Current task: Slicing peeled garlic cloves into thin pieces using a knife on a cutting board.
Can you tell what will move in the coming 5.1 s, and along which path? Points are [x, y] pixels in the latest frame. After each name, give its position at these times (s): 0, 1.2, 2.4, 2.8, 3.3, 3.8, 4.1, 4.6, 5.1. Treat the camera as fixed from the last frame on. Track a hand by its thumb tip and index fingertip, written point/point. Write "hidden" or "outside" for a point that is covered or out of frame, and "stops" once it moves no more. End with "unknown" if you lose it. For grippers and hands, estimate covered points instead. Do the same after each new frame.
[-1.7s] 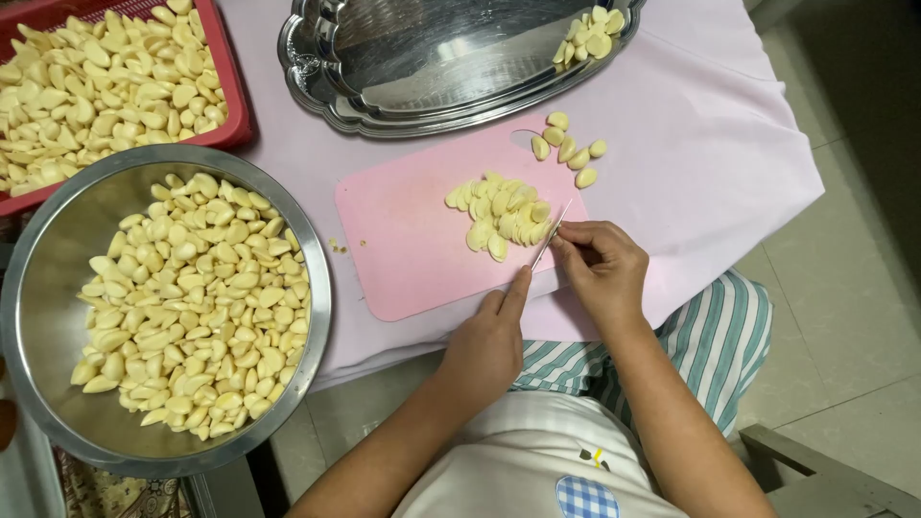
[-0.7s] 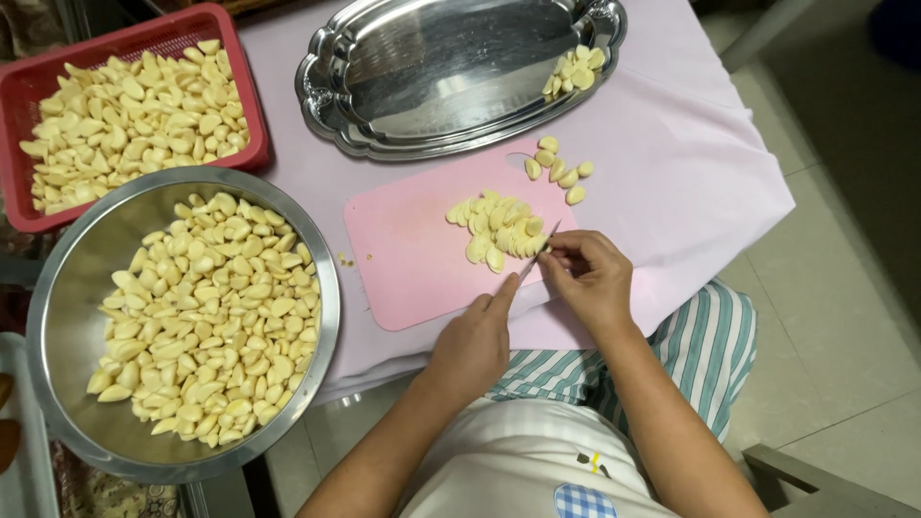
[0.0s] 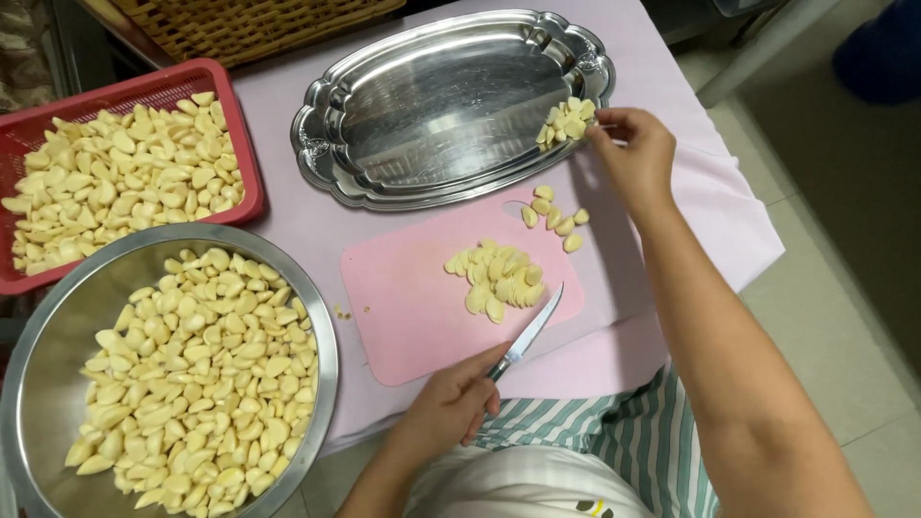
small paring knife: [524, 341] [514, 327] [375, 373] [383, 364] [386, 353] [377, 358] [373, 359] [525, 327] [528, 316]
peeled garlic clove: [544, 193] [576, 225] [401, 330] [399, 331] [401, 332] [414, 345] [461, 328] [550, 300] [545, 298]
left hand: [487, 385]/[510, 342] [488, 383]/[502, 332] [369, 444]/[372, 394] [381, 450]/[379, 396] [378, 433]/[378, 383] [369, 434]/[375, 386] [369, 431]/[370, 383] [504, 383]/[509, 341] [509, 374]/[514, 334]
right hand: [591, 129]/[598, 116] [580, 235]/[579, 215] [411, 336]/[403, 330] [410, 335]/[402, 328] [411, 336]/[404, 329] [417, 351]/[410, 339] [464, 337]/[465, 313] [546, 309]/[554, 292] [547, 306]/[553, 295]

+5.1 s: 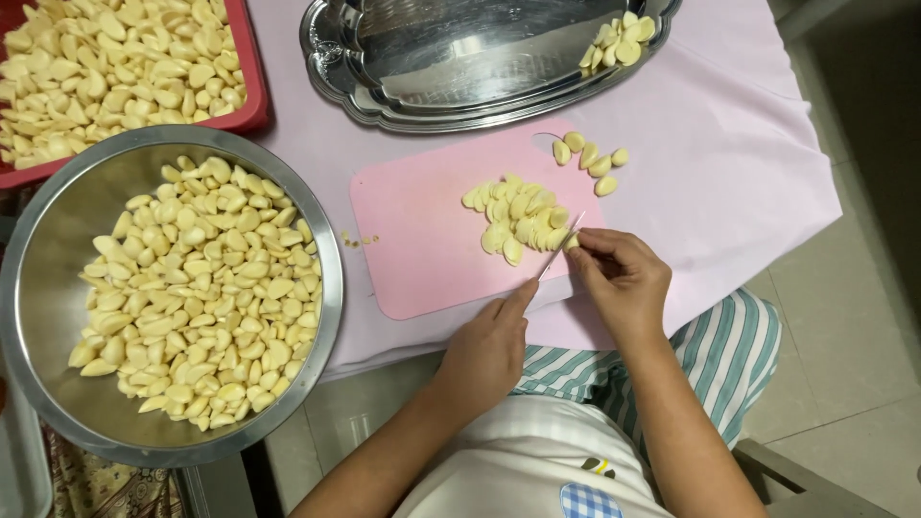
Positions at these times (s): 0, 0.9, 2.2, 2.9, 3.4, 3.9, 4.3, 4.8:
left hand: [525, 317]/[535, 276] [519, 328]/[532, 286] [523, 323]/[535, 281] [514, 333]/[529, 291] [516, 332]/[532, 290] [517, 330]/[532, 291] stops

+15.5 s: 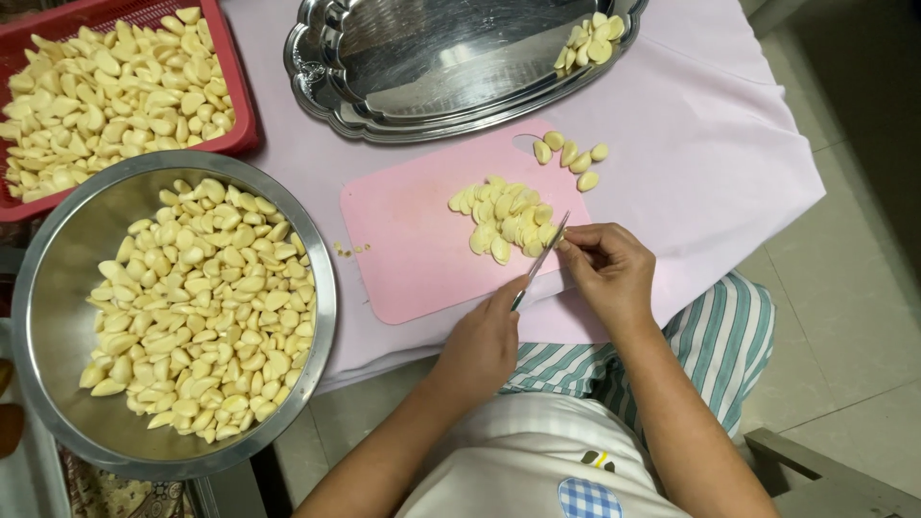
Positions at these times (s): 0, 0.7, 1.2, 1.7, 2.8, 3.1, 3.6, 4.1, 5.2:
small paring knife: [537, 263] [544, 261] [546, 257] [550, 250] [538, 260] [526, 263] [495, 263] [495, 241] [491, 241]
peeled garlic clove: [560, 240] [561, 239] [560, 239] [560, 237] [559, 245] [566, 240] [604, 222] [614, 55] hidden
peeled garlic clove: [554, 141] [554, 141] [554, 141] [554, 141] [554, 141] [554, 141] [554, 141] [554, 141] [576, 112]
left hand: [513, 312]/[526, 273] [510, 323]/[524, 285] [519, 317]/[530, 277] [525, 310]/[534, 271] [506, 312]/[519, 275] [490, 305]/[510, 268] [459, 301]/[484, 263] [467, 290]/[474, 254] [464, 287]/[470, 254]
right hand: [563, 243]/[569, 238] [563, 242]/[569, 239] [563, 242]/[569, 239] [564, 241]/[569, 236] [559, 251]/[566, 238] [562, 250]/[574, 235] [608, 228]/[616, 213] [615, 58]/[619, 41] [580, 119]/[572, 94]

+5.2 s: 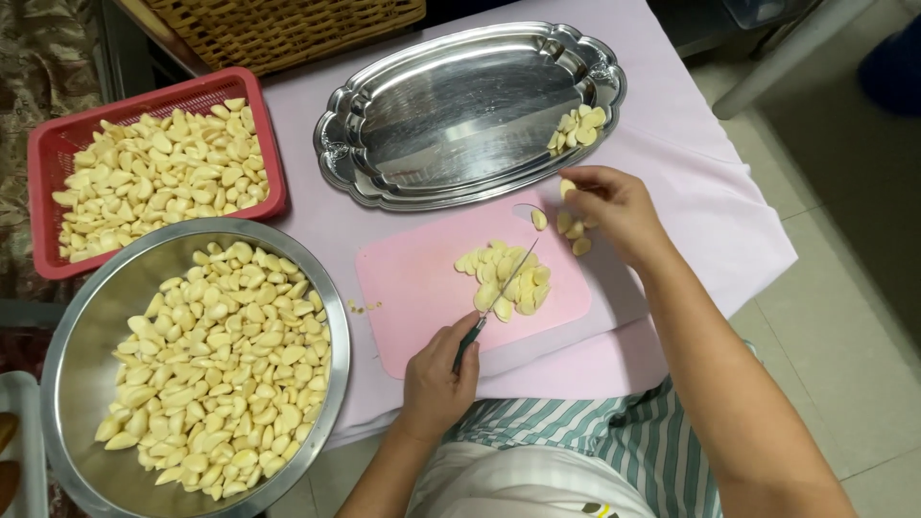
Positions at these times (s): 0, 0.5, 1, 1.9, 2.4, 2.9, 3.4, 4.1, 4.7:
small paring knife: [494, 302] [494, 303] [506, 312] [489, 293] [540, 323] [538, 326] [533, 325] [541, 326] [534, 317]
peeled garlic clove: [567, 189] [593, 243] [571, 282] [545, 292] [533, 300] [538, 303] [535, 307] [540, 304] [536, 299]
left hand: [470, 345]/[475, 315] [471, 347]/[476, 317] [480, 356]/[488, 323] [469, 338]/[471, 304] [503, 358]/[509, 320] [503, 362]/[517, 314] [509, 359]/[518, 314] [500, 367]/[518, 320] [502, 358]/[516, 313]
right hand: [570, 195]/[562, 174] [608, 251]/[587, 228] [583, 291]/[570, 272] [541, 306]/[542, 282] [541, 320]/[535, 289] [544, 323]/[540, 296] [535, 322]/[536, 300] [546, 317]/[544, 294] [532, 320]/[531, 298]

